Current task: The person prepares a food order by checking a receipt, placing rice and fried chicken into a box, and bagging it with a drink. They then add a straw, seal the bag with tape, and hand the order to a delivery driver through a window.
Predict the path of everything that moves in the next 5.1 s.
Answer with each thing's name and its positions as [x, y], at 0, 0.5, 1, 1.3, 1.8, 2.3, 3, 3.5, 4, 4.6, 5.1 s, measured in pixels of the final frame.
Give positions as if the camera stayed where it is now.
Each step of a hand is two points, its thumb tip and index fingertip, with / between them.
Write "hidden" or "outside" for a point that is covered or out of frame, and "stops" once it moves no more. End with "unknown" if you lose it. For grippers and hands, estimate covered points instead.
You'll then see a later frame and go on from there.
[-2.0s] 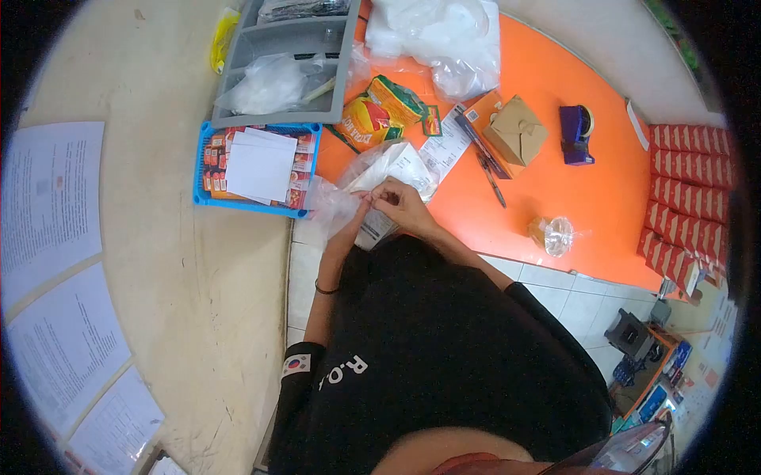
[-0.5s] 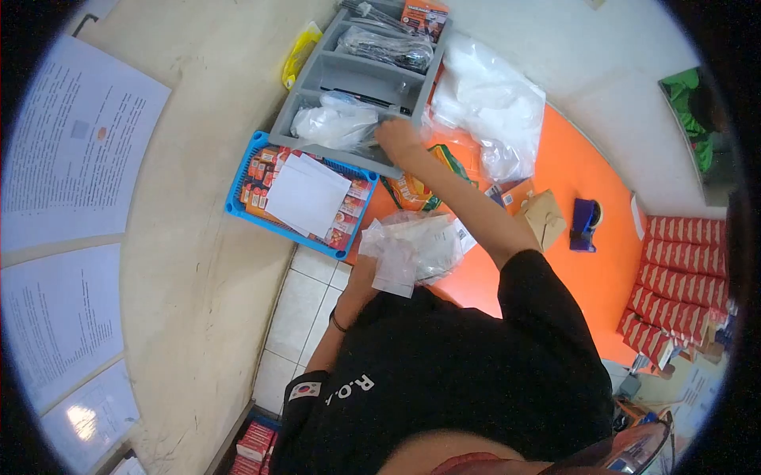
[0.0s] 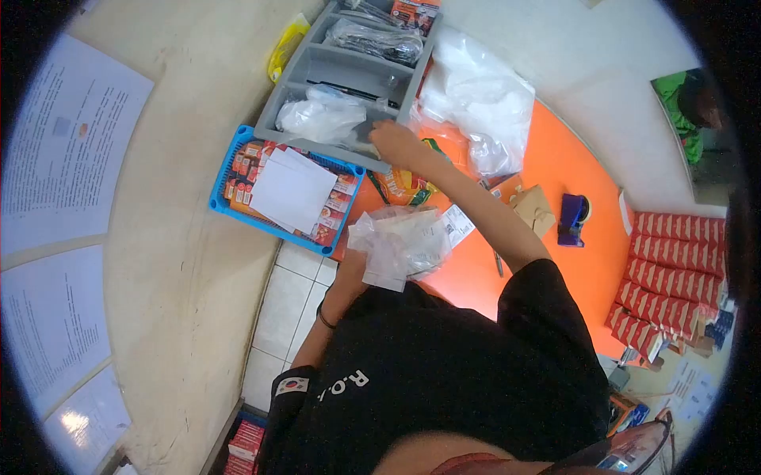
clear plastic bag with food box and receipt: [407, 242] [406, 245] [405, 245] [410, 247] [419, 247] [418, 255] [416, 249] [419, 244] [416, 246] stops
thin white cable tie: hidden hidden [410, 159] hidden hidden hidden hidden hidden [410, 253] stops
left hand: [384, 252]/[385, 245] [393, 249]/[385, 244] [395, 253]/[391, 242] [404, 249]/[396, 246] [412, 256]/[406, 247] [410, 247]/[401, 240] [388, 257]/[393, 239] [401, 240]/[395, 240] [400, 240]/[398, 238] [403, 245]/[399, 240] [404, 245]/[400, 240]
right hand: [379, 143]/[376, 138] [394, 149]/[381, 137] [421, 163]/[410, 138] [487, 224]/[489, 224] [438, 247]/[434, 237] [429, 248]/[424, 238] [425, 251]/[418, 240] [415, 266]/[412, 257] [421, 245]/[415, 219] stops

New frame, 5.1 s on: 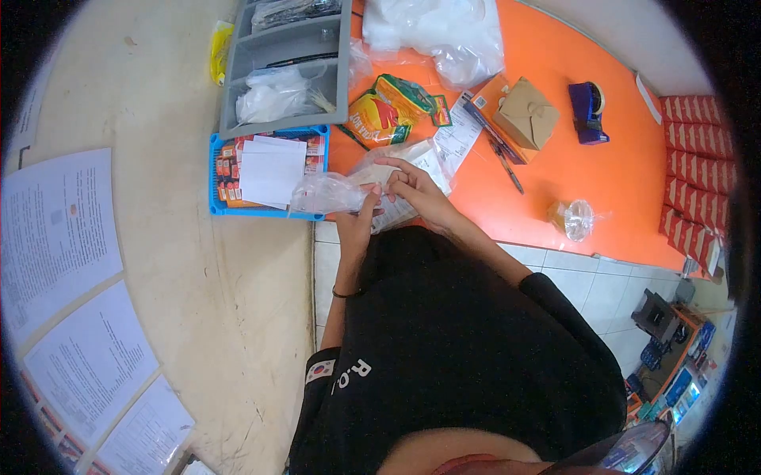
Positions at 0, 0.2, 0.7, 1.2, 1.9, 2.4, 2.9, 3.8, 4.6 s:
clear plastic bag with food box and receipt: [386, 185] [385, 184] [389, 185] [384, 183] [395, 178] [407, 181] [404, 194] [493, 238] [505, 193]
left hand: [376, 187]/[375, 183] [377, 191]/[378, 186] [377, 181]/[373, 188] [389, 182]/[375, 183] [387, 195]/[379, 182] [375, 178]/[361, 167] [351, 195]/[338, 172] [455, 252]/[437, 166] [565, 207]/[562, 177]
right hand: [387, 183]/[376, 159] [385, 185]/[374, 168] [396, 175]/[398, 178] [396, 172]/[394, 170] [398, 164]/[400, 165] [450, 155]/[441, 148] [407, 175]/[388, 158] [480, 203]/[466, 173] [605, 213]/[600, 220]

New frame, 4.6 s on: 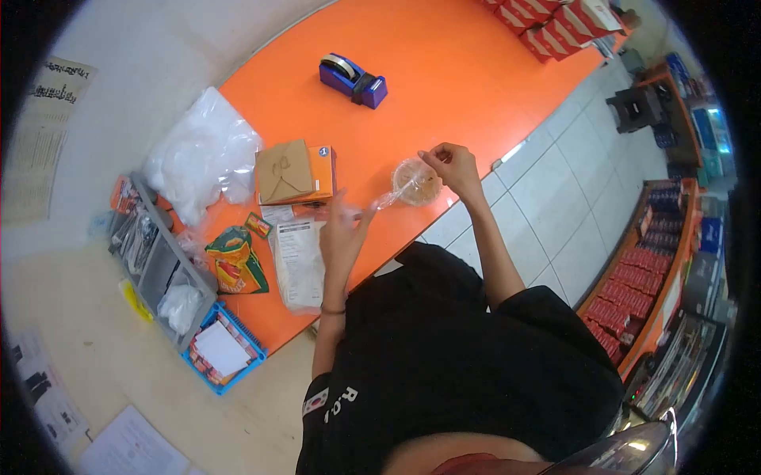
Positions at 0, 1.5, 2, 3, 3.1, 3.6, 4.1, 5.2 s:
clear plastic bag with food box and receipt: [302, 264] [311, 253] [269, 275] [266, 314] [264, 316] [272, 316] [272, 316] [277, 322]
drink cup in clear plastic bag: [416, 182] [374, 201] [291, 336] [285, 277] [287, 272] [295, 271] stops
thin white cable tie: hidden hidden hidden hidden hidden hidden [333, 240] [293, 262]
left hand: [367, 205]/[345, 185] [360, 206]/[340, 199] [231, 399]/[181, 379] [263, 311]/[226, 285] [270, 303]/[235, 278] [274, 290]/[243, 269] [279, 277]/[236, 261] [277, 285]/[236, 266]
right hand: [423, 150]/[433, 156] [370, 183]/[370, 181] [312, 210]/[311, 205] [335, 221]/[326, 213] [334, 218]/[325, 208] [343, 213]/[334, 205] [338, 235]/[337, 222] [303, 250]/[298, 249]

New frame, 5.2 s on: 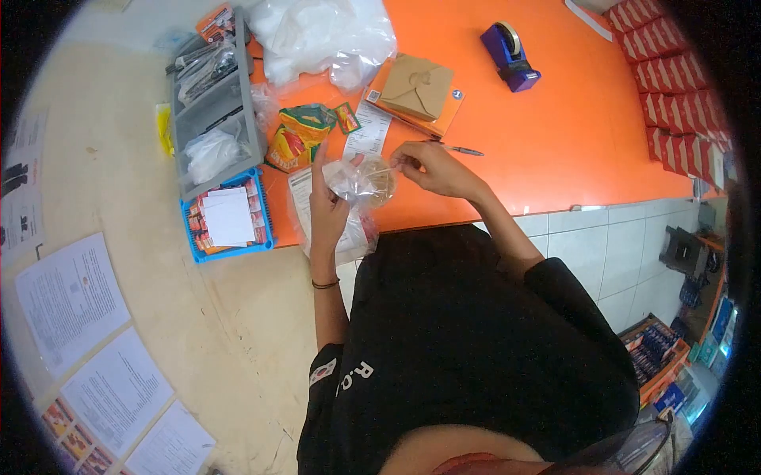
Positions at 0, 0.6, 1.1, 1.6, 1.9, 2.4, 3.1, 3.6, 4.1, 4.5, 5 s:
clear plastic bag with food box and receipt: [333, 220] [330, 216] [336, 224] [338, 230] [337, 224] [326, 231] [318, 202] [314, 208] [317, 201] [332, 214] [346, 217]
drink cup in clear plastic bag: [371, 182] [371, 182] [367, 186] [371, 188] [368, 183] [349, 201] [360, 187] [358, 189] [364, 193] [368, 196] [383, 206]
thin white cable tie: [383, 171] [378, 166] [360, 178] hidden hidden hidden [334, 169] [333, 171] hidden hidden hidden
left hand: [356, 182]/[325, 139] [351, 187]/[340, 142] [334, 201]/[331, 166] [321, 200]/[332, 156] [330, 189]/[326, 151] [332, 200]/[326, 150] [330, 182]/[325, 175] [333, 182]/[325, 172] [340, 186]/[336, 177] [346, 185]/[339, 179] [361, 184]/[355, 175]
right hand: [402, 166]/[395, 161] [391, 159]/[387, 158] [373, 175]/[366, 163] [359, 191]/[345, 170] [362, 156]/[358, 133] [340, 196]/[319, 194] [340, 169]/[336, 149] [342, 165]/[339, 142] [352, 178]/[352, 173] [359, 157]/[365, 168] [376, 162]/[370, 175]

